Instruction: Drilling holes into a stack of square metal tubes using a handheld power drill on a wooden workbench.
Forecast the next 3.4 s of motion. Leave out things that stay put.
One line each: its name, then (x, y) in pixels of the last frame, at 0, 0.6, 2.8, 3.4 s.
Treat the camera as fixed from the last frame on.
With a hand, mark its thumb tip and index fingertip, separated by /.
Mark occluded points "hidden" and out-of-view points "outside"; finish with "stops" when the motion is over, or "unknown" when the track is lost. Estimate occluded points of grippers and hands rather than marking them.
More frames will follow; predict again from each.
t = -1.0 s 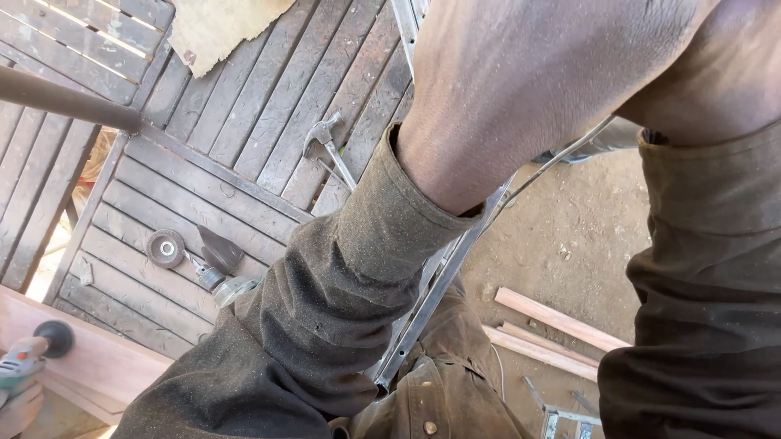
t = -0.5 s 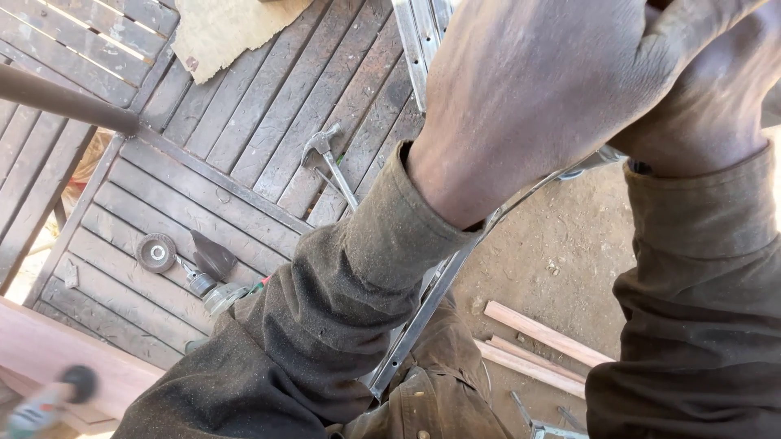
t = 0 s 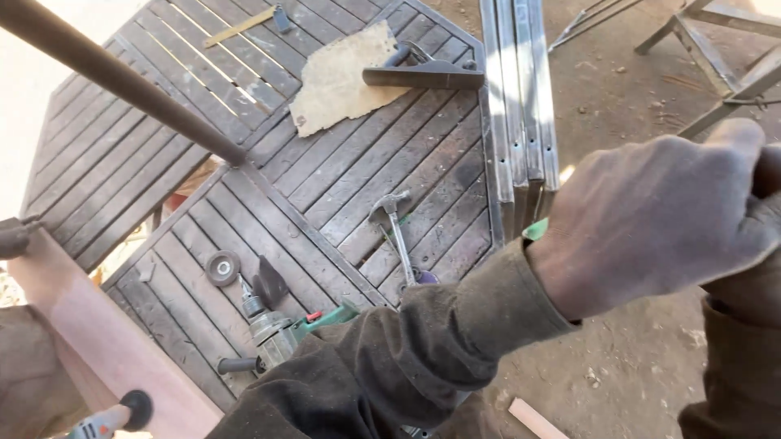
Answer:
green handheld power drill: (537, 230) hidden (622, 236) (624, 236)
left hand: (770, 191)/(733, 191) outside/(728, 210) (642, 207)/(661, 185) (639, 206)/(661, 188)
right hand: outside/(771, 181) (705, 154)/(712, 182) (666, 160)/(689, 188) (666, 151)/(701, 204)

